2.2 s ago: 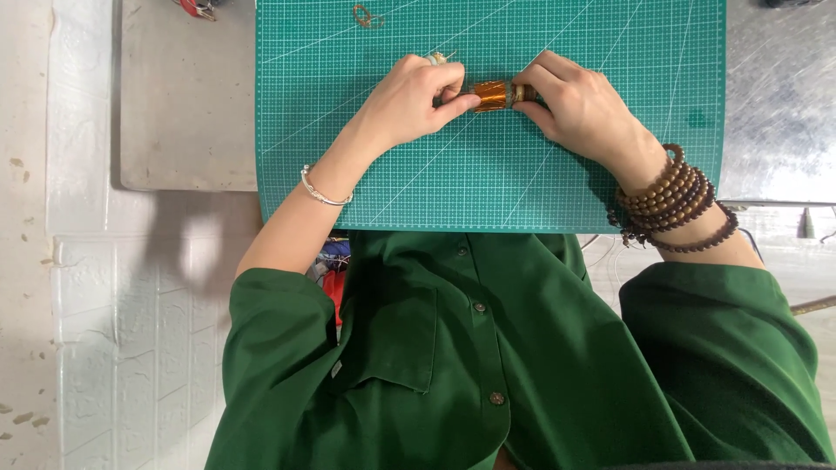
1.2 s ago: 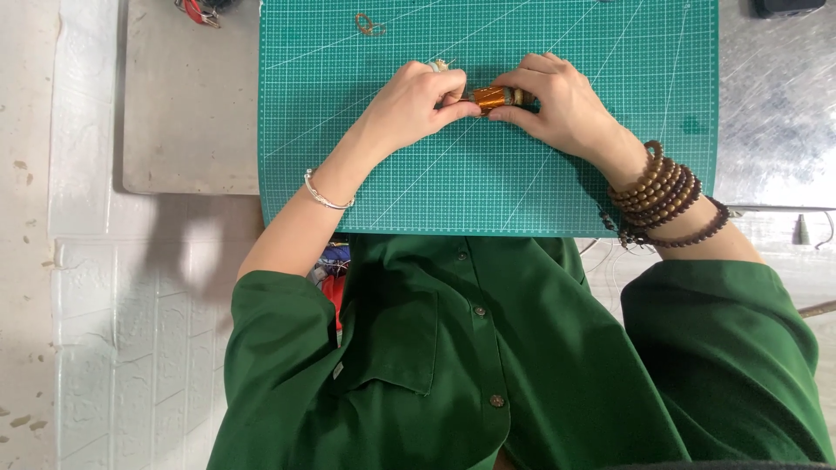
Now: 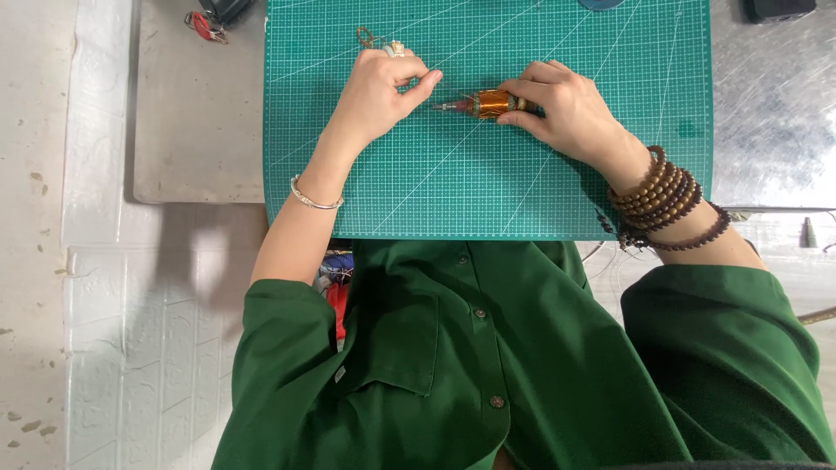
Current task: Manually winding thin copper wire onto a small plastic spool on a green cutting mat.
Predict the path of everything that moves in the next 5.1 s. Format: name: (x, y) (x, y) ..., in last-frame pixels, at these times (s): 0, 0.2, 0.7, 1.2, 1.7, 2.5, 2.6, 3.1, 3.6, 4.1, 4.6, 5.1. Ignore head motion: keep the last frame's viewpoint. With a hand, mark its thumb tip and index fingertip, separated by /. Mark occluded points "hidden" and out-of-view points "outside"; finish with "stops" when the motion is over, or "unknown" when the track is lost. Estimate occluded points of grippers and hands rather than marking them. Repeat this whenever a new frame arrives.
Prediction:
thin copper wire strand: hidden hidden hidden hidden hidden (389, 11) (405, 18) (502, 66) (478, 84) (483, 67) (524, 26) (537, 49)
left hand: (441, 74)/(417, 100) (430, 57)/(411, 80) (469, 91)/(461, 93) (451, 78)/(442, 79) (354, 4)/(356, 12) (370, 13)/(380, 8) (393, 20)/(396, 22) (497, 66)/(491, 67) (475, 116)/(478, 86) (485, 105)/(484, 99) stops
right hand: (501, 118)/(501, 87) (501, 118)/(502, 86) (501, 119)/(500, 88) (500, 119)/(503, 90) (501, 119)/(505, 89) (502, 121)/(502, 82) (501, 115)/(503, 78) (480, 94)/(493, 119) (484, 84)/(478, 98) (498, 84)/(484, 102) (544, 38)/(538, 58) outside/(605, 21)

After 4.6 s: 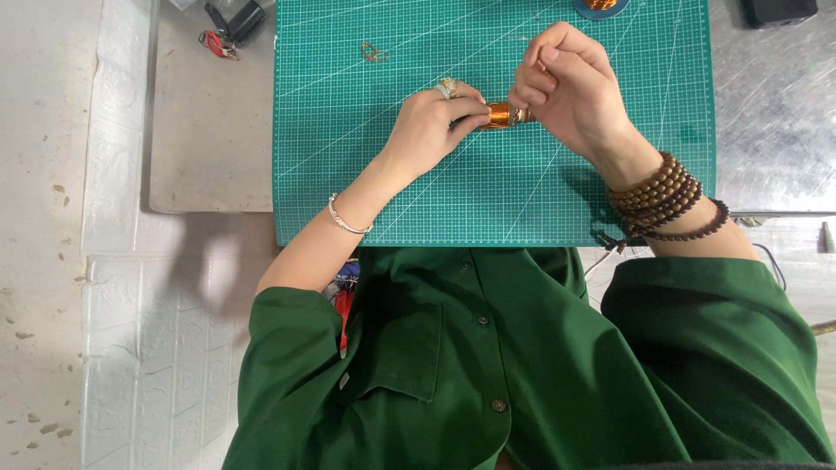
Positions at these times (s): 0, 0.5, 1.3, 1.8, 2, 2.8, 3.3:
thin copper wire strand: (522, 39) (536, 61) (552, 87) (550, 116) (550, 115) (555, 110) (554, 99)
right hand: (542, 50)/(537, 69) (604, 4)/(601, 33) (560, 88)/(567, 82) (555, 114)/(569, 113) (556, 116)/(564, 112) (561, 108)/(571, 110) (561, 95)/(575, 93)

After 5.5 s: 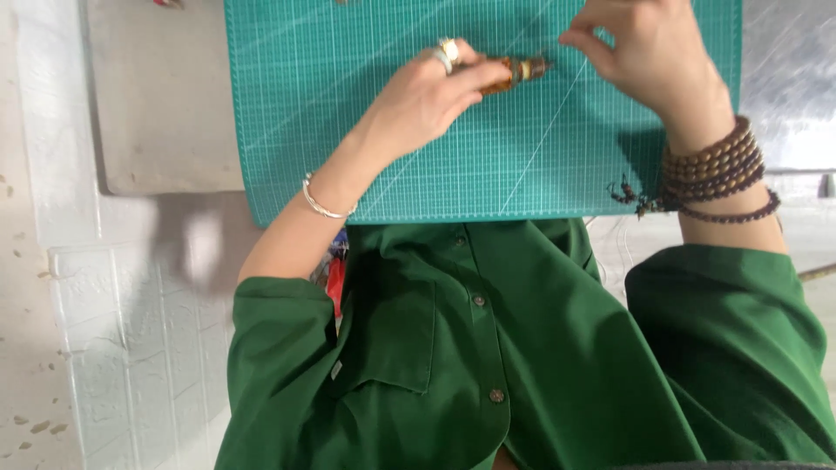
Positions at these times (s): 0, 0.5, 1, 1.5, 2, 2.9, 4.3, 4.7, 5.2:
thin copper wire strand: (549, 48) (584, 22) (568, 43) (552, 64) (545, 49) outside hidden hidden hidden
left hand: (478, 92)/(503, 71) (469, 91)/(503, 73) (472, 93)/(503, 75) (474, 90)/(502, 76) (473, 91)/(502, 76) (473, 91)/(506, 73) (472, 86)/(507, 74) (495, 93)/(506, 72) (486, 80)/(491, 72)
right hand: (561, 32)/(581, 30) outside/(620, 9) outside (560, 66)/(562, 46) (588, 22)/(580, 26) outside outside (548, 36)/outside (499, 78)/outside

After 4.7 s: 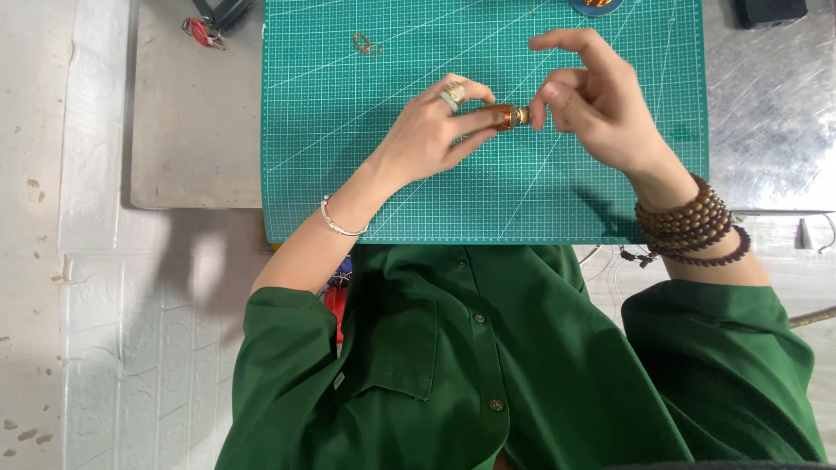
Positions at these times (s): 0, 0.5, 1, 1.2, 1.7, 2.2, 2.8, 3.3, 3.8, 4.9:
thin copper wire strand: hidden hidden (487, 102) (483, 79) (543, 58) hidden hidden hidden hidden hidden
left hand: (496, 132)/(507, 114) (490, 119)/(495, 113) (465, 88)/(466, 91) (444, 73)/(445, 73) (491, 130)/(494, 121) (490, 120)/(490, 119) (486, 121)/(484, 121) stops
right hand: (543, 86)/(533, 50) (502, 118)/(483, 48) (505, 104)/(502, 105) (522, 80)/(523, 87) (580, 26)/(572, 30) (522, 129)/(496, 123) (526, 110)/(535, 118) (645, 44)/(645, 48) (597, 132)/(587, 128) (497, 122)/(497, 120)

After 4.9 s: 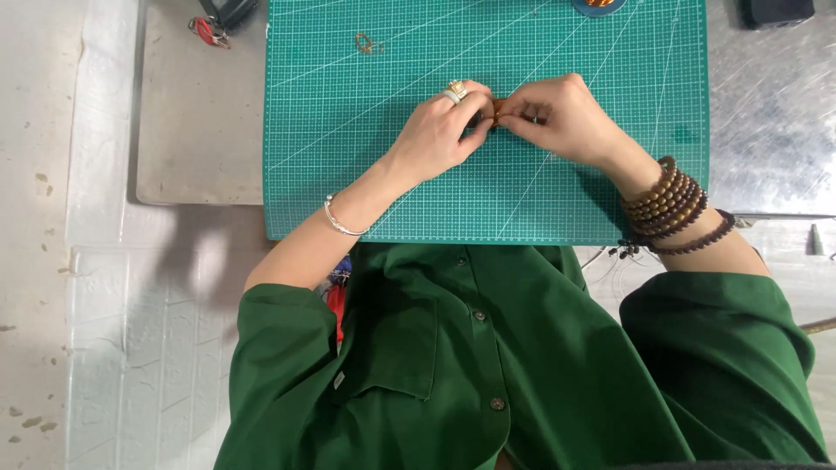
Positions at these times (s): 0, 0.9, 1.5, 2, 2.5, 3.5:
right hand: (499, 122)/(499, 120) (559, 72)/(560, 83) (656, 18)/(658, 34) (668, 7)/(673, 39) outside/(683, 17) (524, 117)/(531, 112)

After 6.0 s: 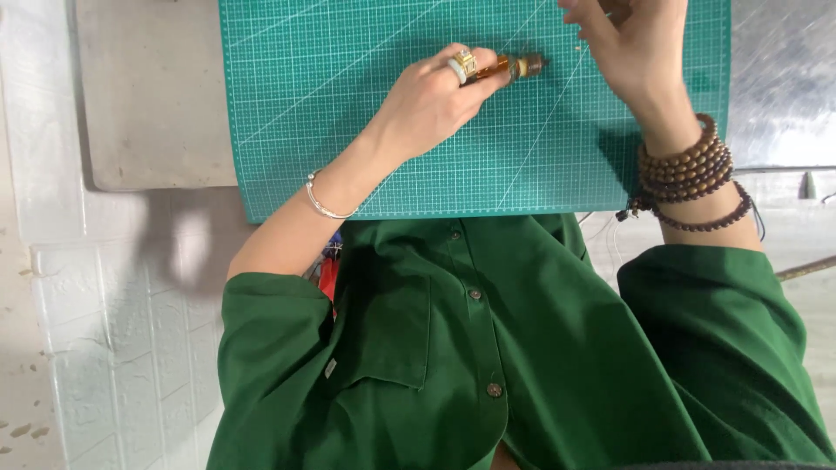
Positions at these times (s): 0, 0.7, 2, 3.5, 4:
thin copper wire strand: hidden outside (544, 27) hidden hidden
right hand: outside outside (551, 22)/(552, 29) (546, 27)/(565, 70) unknown

